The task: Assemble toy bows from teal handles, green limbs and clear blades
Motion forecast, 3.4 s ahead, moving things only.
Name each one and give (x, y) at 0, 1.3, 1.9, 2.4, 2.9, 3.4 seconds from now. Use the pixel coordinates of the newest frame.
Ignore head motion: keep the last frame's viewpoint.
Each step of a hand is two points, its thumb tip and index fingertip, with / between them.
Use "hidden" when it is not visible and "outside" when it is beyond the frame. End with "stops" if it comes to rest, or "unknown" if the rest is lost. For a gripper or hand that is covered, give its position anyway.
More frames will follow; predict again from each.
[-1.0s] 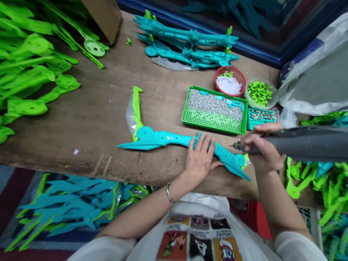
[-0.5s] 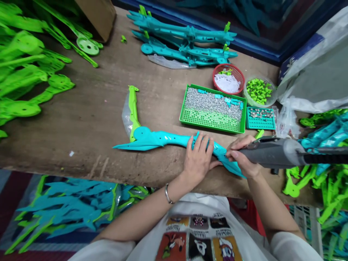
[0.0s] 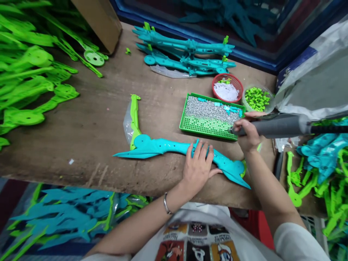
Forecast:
grey electric screwdriver: (275, 126) (312, 180) (299, 175) (296, 135) (277, 122) (284, 145)
left hand: (221, 170)/(213, 147) (222, 169)/(214, 146) (222, 169)/(214, 146) (220, 168)/(213, 146) (201, 169)/(198, 144) (196, 170)/(197, 145)
right hand: (245, 119)/(244, 117) (267, 167)/(271, 159) (254, 166)/(258, 163) (262, 128)/(261, 127) (251, 118)/(253, 117) (243, 140)/(245, 131)

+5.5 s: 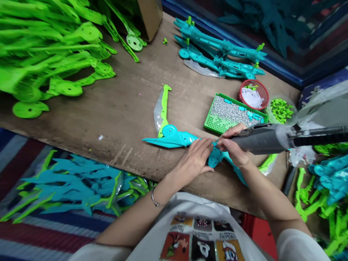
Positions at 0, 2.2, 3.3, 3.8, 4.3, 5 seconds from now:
teal toy bow with green limbs: (216, 154) (216, 152) (218, 149) (213, 147) (217, 148) (217, 148)
grey electric screwdriver: (260, 139) (262, 160) (277, 114) (235, 131) (269, 111) (251, 105)
left hand: (213, 169)/(217, 144) (214, 166)/(217, 146) (212, 170)/(222, 159) (214, 171)/(221, 162) (212, 170)/(222, 159) (212, 169)/(221, 159)
right hand: (223, 142)/(225, 135) (223, 165)/(223, 159) (234, 113)/(234, 112) (197, 137)/(199, 131) (222, 113)/(221, 112) (223, 104)/(225, 105)

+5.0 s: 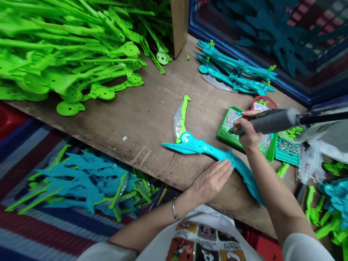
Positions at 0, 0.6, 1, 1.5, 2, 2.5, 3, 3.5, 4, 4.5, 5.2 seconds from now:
teal toy bow with green limbs: (229, 157) (220, 156) (222, 155) (228, 158) (229, 157) (229, 158) (229, 158) (219, 153) (218, 154) (228, 158) (223, 167)
grey electric screwdriver: (269, 122) (239, 136) (230, 134) (267, 120) (267, 121) (266, 120) (267, 121) (226, 127) (199, 118) (306, 144) (285, 148)
left hand: (223, 178)/(233, 168) (226, 180)/(232, 173) (225, 180)/(231, 173) (224, 178)/(233, 168) (224, 178)/(234, 168) (224, 178)/(233, 169) (225, 178)/(233, 169) (226, 180)/(231, 174) (226, 181)/(231, 175) (224, 179)/(233, 166) (207, 161)/(212, 152)
right hand: (243, 118)/(243, 119) (205, 139)/(206, 133) (197, 144)/(200, 141) (242, 115)/(243, 113) (242, 116)/(243, 114) (242, 116)/(244, 114) (242, 117)/(244, 116) (192, 129)/(195, 123) (164, 136)/(176, 134) (267, 138)/(269, 133) (279, 149)/(276, 137)

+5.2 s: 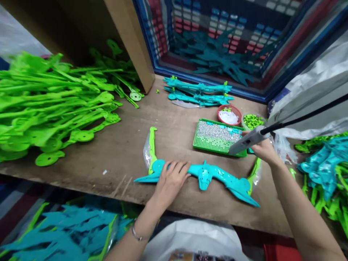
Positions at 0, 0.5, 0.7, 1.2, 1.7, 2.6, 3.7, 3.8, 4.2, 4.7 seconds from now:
grey electric screwdriver: (247, 141) (231, 138) (231, 138) (237, 141) (235, 139) (243, 138) stops
left hand: (189, 173)/(191, 163) (197, 176)/(196, 158) (214, 163)/(206, 140) (226, 154)/(226, 145) (225, 153)/(224, 143) (224, 176)/(227, 177) (211, 137)/(214, 138) (213, 134)/(215, 135) (229, 116)/(230, 119) (221, 117)/(224, 118)
right hand: (245, 143)/(240, 134) (225, 116)/(221, 113) (223, 116)/(221, 115) (226, 115)/(226, 113) unknown

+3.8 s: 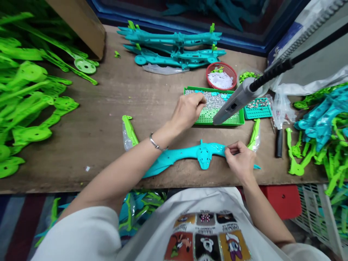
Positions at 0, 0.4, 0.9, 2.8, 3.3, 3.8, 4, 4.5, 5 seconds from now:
teal toy bow with green limbs: (204, 153) (204, 154) (204, 154) (201, 159) (197, 171) (200, 189) (200, 191) (198, 192) (200, 192)
black-handled hammer with wrapped head: (279, 129) (279, 129) (279, 129) (279, 129) (281, 132) (303, 140) (314, 144) (305, 223) (288, 201)
left hand: (204, 104)/(206, 106) (221, 79)/(223, 83) (211, 81)/(215, 81) (155, 174)/(163, 154) (170, 175)/(193, 161) (176, 193)/(195, 180) (178, 196)/(195, 181) (178, 199)/(192, 183) (179, 200)/(194, 183)
right hand: (228, 148)/(228, 150) (233, 150)/(233, 147) (228, 151)/(227, 152) (248, 180)/(244, 181) (282, 140)/(286, 132) unknown

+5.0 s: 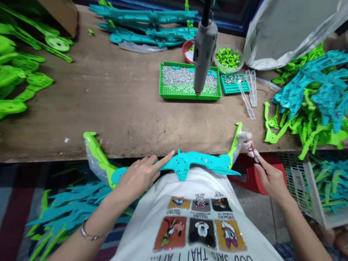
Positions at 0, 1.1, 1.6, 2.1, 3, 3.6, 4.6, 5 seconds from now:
teal toy bow with green limbs: (181, 164) (184, 175) (181, 170) (164, 141) (145, 130) (147, 129) (139, 135) (136, 148)
black-handled hammer with wrapped head: (256, 157) (119, 149) (216, 114) (266, 96) (252, 96) stops
left hand: (157, 169)/(172, 152) (173, 168)/(183, 162) (158, 165)/(178, 155) (141, 140)/(158, 129) (187, 151)/(191, 149) (187, 143)/(189, 141) (76, 133)/(97, 130) (87, 144)/(103, 143)
right hand: (259, 169)/(259, 155) (154, 147)/(140, 141) unknown

